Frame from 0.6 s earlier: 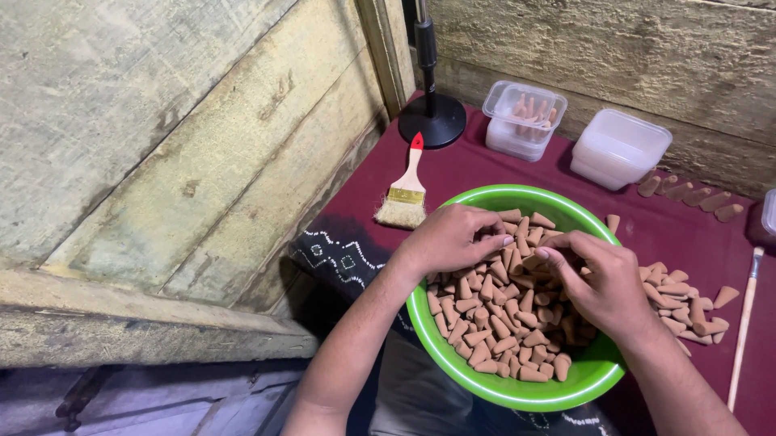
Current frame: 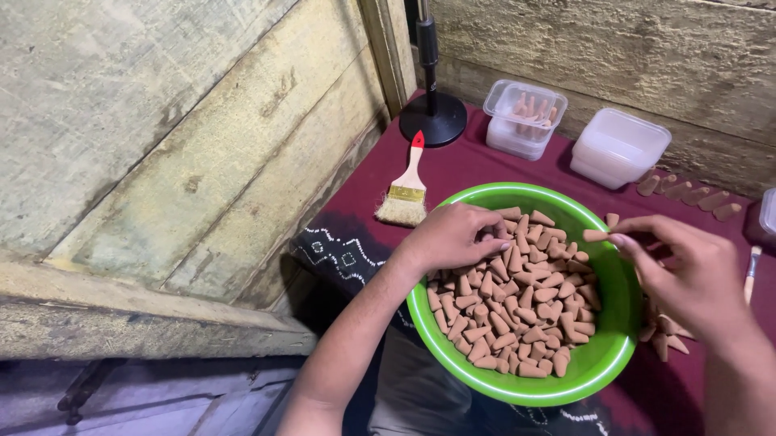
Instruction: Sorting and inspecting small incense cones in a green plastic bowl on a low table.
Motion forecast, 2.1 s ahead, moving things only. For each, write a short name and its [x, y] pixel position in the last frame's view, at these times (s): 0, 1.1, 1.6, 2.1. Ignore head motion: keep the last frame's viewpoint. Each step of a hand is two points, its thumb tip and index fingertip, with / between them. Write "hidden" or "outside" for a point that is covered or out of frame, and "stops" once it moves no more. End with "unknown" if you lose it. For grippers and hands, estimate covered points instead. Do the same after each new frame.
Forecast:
small brown incense cone: [597, 236] [640, 232] stops
right hand: [619, 249]/[615, 229] [567, 287]/[564, 259] [538, 296]/[526, 265] [536, 297]/[530, 271]

